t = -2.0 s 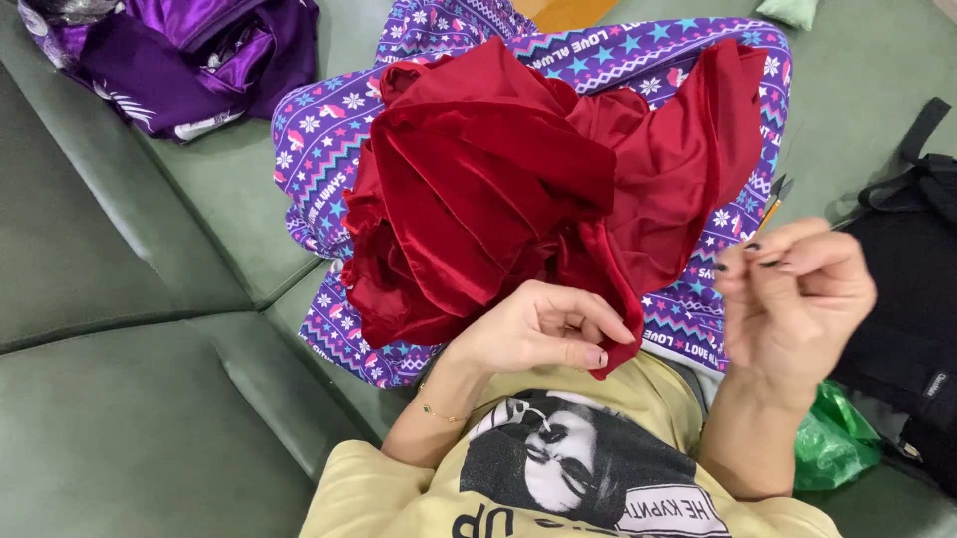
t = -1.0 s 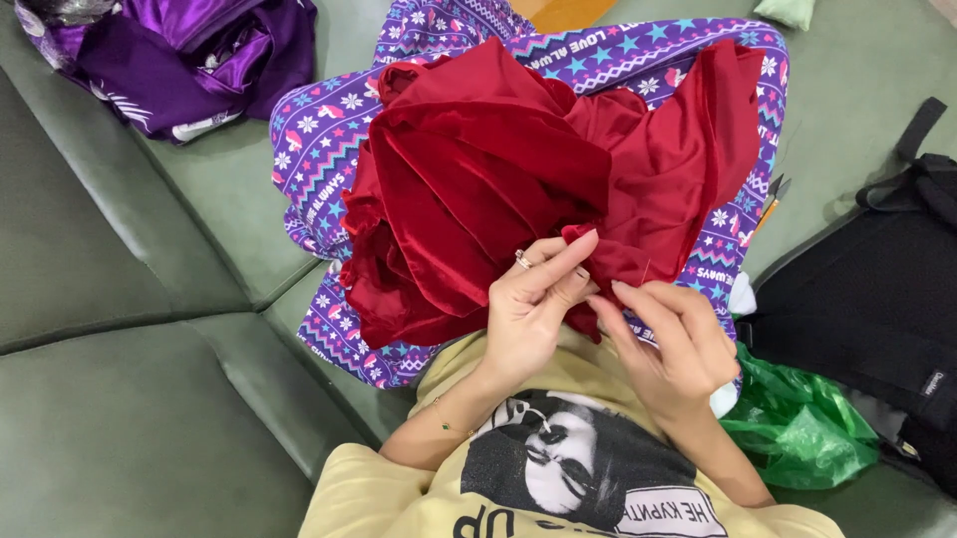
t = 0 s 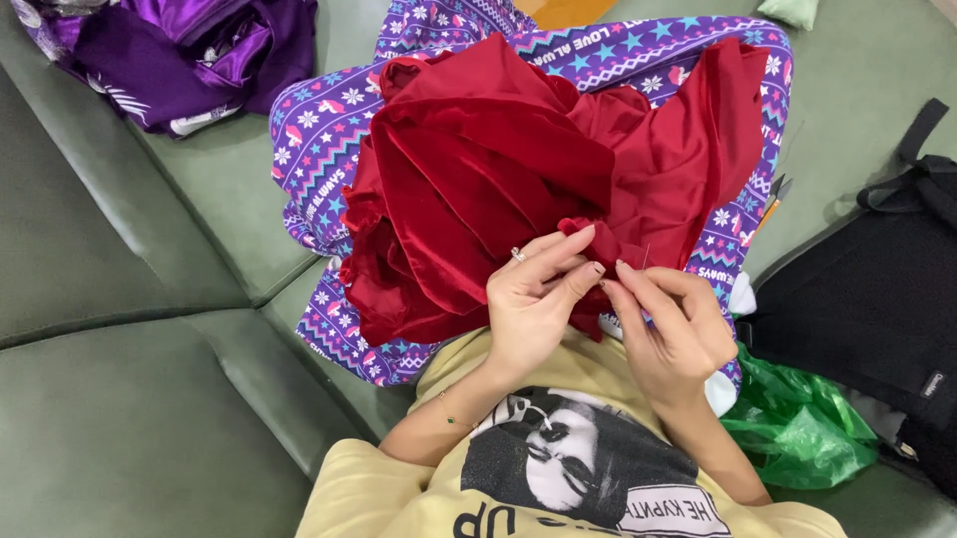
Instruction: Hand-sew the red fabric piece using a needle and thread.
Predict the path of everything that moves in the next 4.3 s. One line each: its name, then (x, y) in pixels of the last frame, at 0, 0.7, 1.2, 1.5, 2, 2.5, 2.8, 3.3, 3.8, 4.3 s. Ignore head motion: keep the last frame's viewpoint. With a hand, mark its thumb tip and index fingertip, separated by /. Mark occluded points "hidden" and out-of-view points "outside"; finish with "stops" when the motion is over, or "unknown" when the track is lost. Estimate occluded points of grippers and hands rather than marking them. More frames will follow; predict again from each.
sewing needle with thread: (646, 257) (647, 245) (619, 248) (619, 247) (637, 253) (629, 251) (617, 259) (630, 262) (609, 256) (611, 256)
left hand: (594, 267)/(581, 230) (592, 261)/(592, 226) (588, 256)/(589, 222) (601, 264)/(586, 223) (594, 258)/(570, 215) (594, 257)/(571, 212) (592, 258)/(571, 212) (587, 253)/(555, 204) stops
right hand: (616, 267)/(624, 266) (620, 254)/(628, 253) (612, 260)/(613, 265) (614, 259)/(615, 263) (613, 266)/(621, 265) (611, 263)/(617, 265) (605, 269)/(609, 276) stops

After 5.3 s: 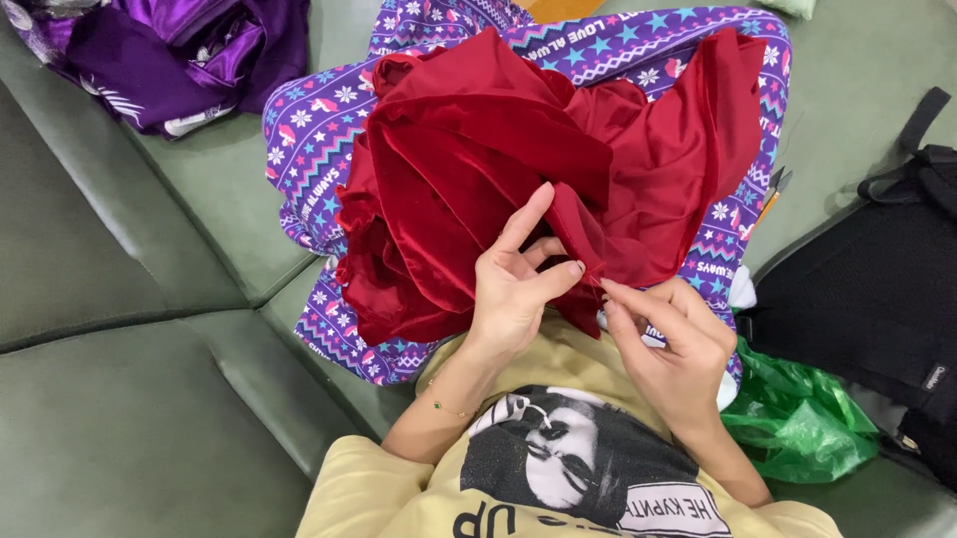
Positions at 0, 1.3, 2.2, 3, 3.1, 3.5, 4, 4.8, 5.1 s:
sewing needle with thread: (597, 278) (606, 290) (609, 293) (608, 294) (609, 294) (612, 296) (607, 291) stops
left hand: (584, 266)/(545, 190) (596, 284)/(548, 202) (597, 291)/(555, 202) (597, 290)/(553, 206) (597, 289)/(552, 209) (601, 294)/(562, 208) (590, 282)/(558, 215) (587, 286)/(553, 217) (586, 283)/(555, 223)
right hand: (613, 293)/(606, 285) (612, 292)/(615, 288) (621, 295)/(620, 295) (612, 299)/(617, 298) (613, 299)/(619, 299) (624, 286)/(625, 294) (611, 292)/(616, 298) (616, 283)/(617, 291) (613, 287)/(614, 290)

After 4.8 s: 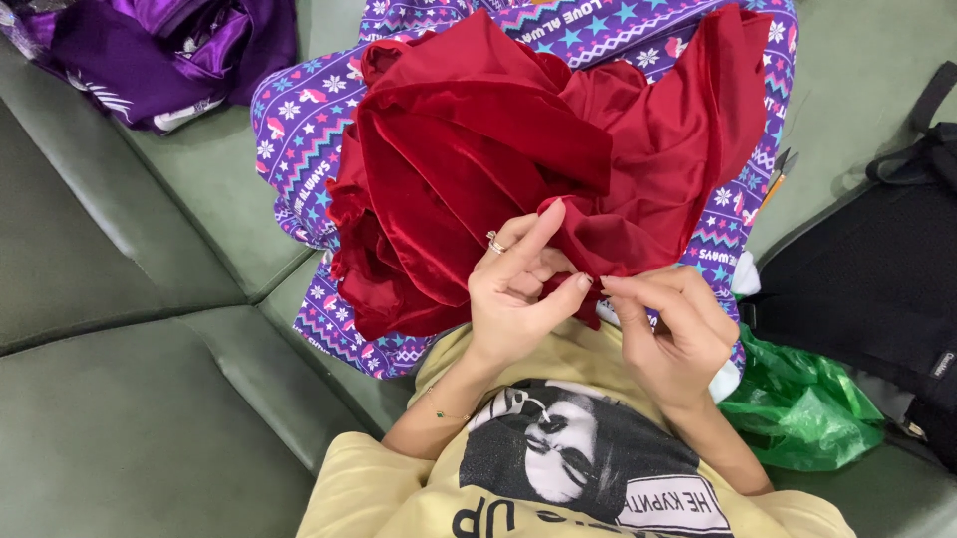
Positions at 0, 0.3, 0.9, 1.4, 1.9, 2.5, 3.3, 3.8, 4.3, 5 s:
sewing needle with thread: (600, 281) (599, 278) (597, 279) (596, 282) (593, 282) (598, 277) (592, 279) (593, 281) (611, 264) (651, 208)
left hand: (582, 278)/(546, 208) (581, 275)/(548, 213) (576, 274)/(547, 216) (580, 281)/(554, 223) (585, 283)/(559, 230) (579, 271)/(552, 209) (579, 275)/(558, 216) (580, 277)/(579, 236) (605, 298)/(598, 239) (602, 297)/(582, 208)
right hand: (612, 275)/(612, 283) (609, 279)/(610, 282) (611, 273)/(607, 278) (604, 278)/(609, 287) (595, 278)/(604, 281) (611, 277)/(612, 277) (601, 271)/(605, 279) (603, 268)/(602, 282) (617, 259)/(622, 252) (657, 195)/(657, 205)

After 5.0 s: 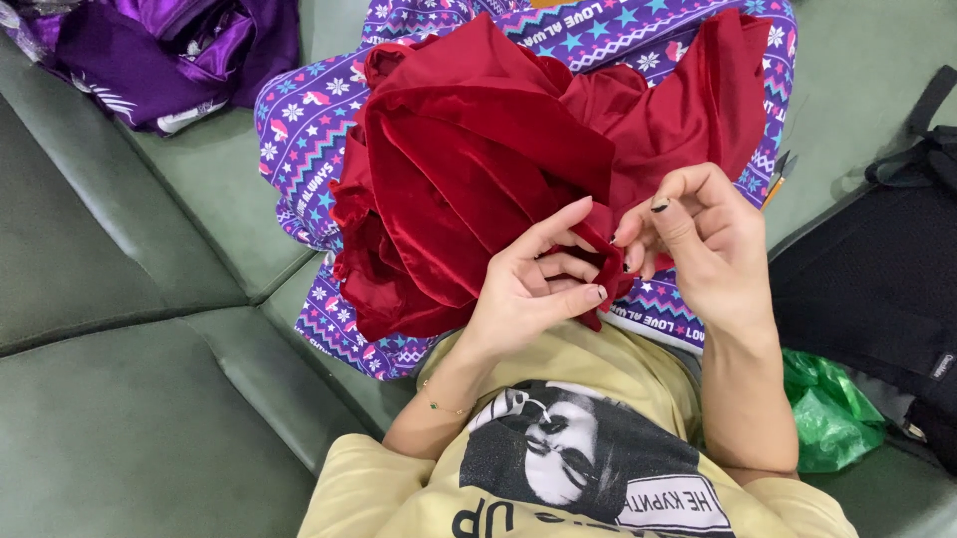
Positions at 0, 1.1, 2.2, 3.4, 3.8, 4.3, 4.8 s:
sewing needle with thread: (652, 206) (667, 248) (634, 286) (704, 253) (638, 273) (631, 286) (739, 251)
left hand: (603, 295)/(583, 207) (582, 268)/(596, 235) (560, 250)/(536, 182) (573, 261)/(530, 169) (585, 275)/(524, 172) (589, 301)/(516, 179) (563, 296)/(508, 174)
right hand: (658, 194)/(658, 204) (628, 284)/(637, 280) (622, 293)/(624, 306) (672, 274)/(684, 275) (600, 307)/(615, 296) (600, 304)/(615, 309) (757, 246)/(765, 258)

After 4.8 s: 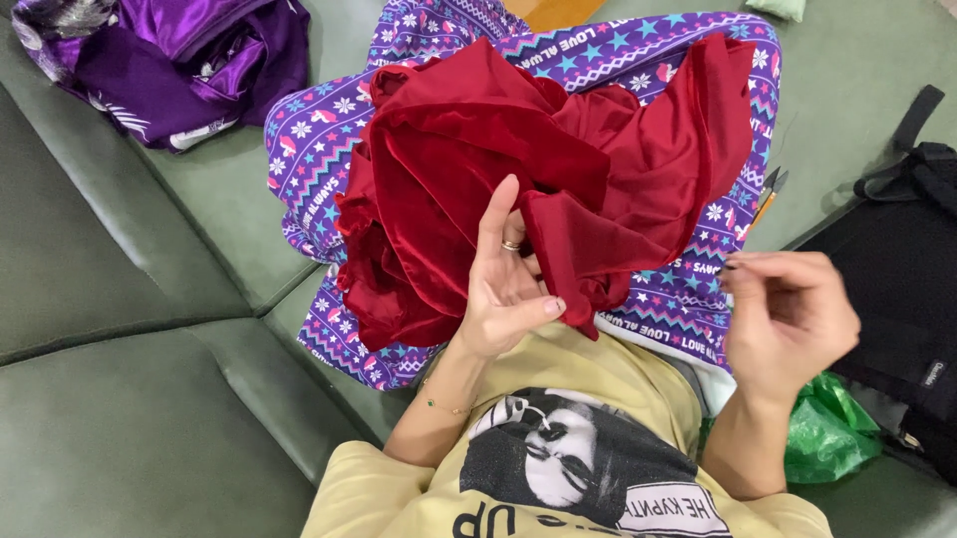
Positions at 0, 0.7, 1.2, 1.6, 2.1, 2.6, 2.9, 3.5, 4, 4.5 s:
red velvet fabric: (526, 191) (532, 193) (527, 189) (526, 185) (525, 186) (528, 191) (532, 198) (509, 216) (515, 216) (515, 221)
sewing needle with thread: (728, 259) (669, 241) (600, 197) (596, 205) (591, 212) (595, 199) (815, 68) hidden hidden hidden
left hand: (560, 301)/(507, 186) (567, 335)/(565, 202) (537, 280)/(524, 184) (542, 280)/(542, 209) (557, 280)/(558, 214) (568, 283)/(573, 236) (554, 311)/(592, 236) (555, 279)/(574, 210) (556, 261)/(576, 206) (554, 265)/(566, 209)
right hand: (745, 253)/(753, 265) (684, 241)/(678, 257) (607, 188)/(602, 189) (604, 200)/(600, 197) (598, 204)/(595, 203) (601, 198)/(599, 195) (821, 69)/(819, 59) outside (772, 31)/(773, 16) (806, 12)/(793, 7)

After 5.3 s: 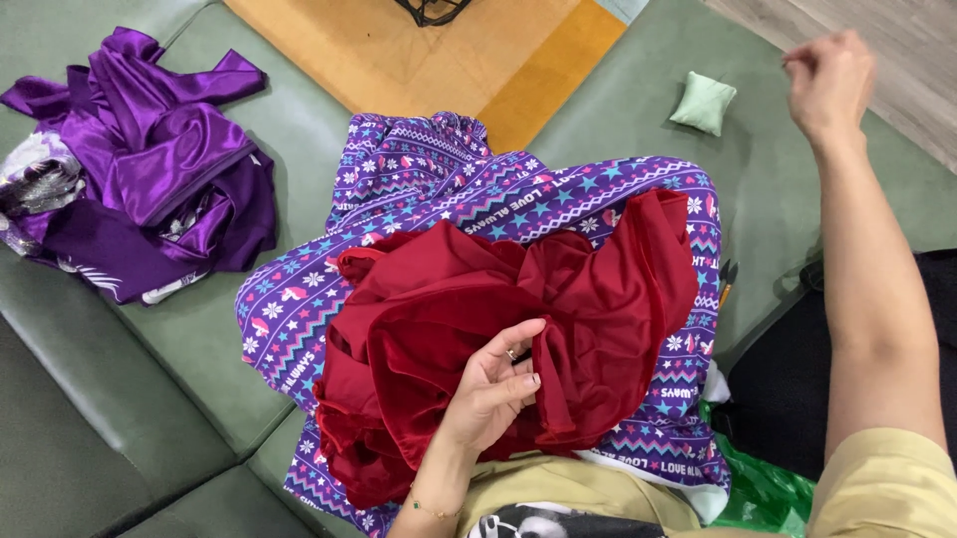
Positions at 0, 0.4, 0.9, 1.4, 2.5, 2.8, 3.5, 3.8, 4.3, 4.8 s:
red velvet fabric: (501, 342) (500, 335) (496, 325) (492, 325) (491, 335) (491, 338) (491, 370) (455, 350) (458, 327) (461, 313)
left hand: (538, 382)/(541, 325) (540, 383)/(540, 317) (557, 389)/(512, 287) (560, 382)/(530, 314) (534, 420)/(530, 426) (532, 425)/(526, 436) (294, 468)/(242, 443) (180, 214)/(152, 252) (533, 382)/(548, 348) (541, 404)/(526, 361)
right hand: (796, 58)/(786, 54) (730, 102)/(725, 100) (720, 151)/(724, 143) (592, 383)/(588, 378) (698, 401)/(694, 409) (691, 409)/(707, 426) outside (736, 360)/(711, 364) (613, 410)/(602, 429) (600, 436)/(588, 451)

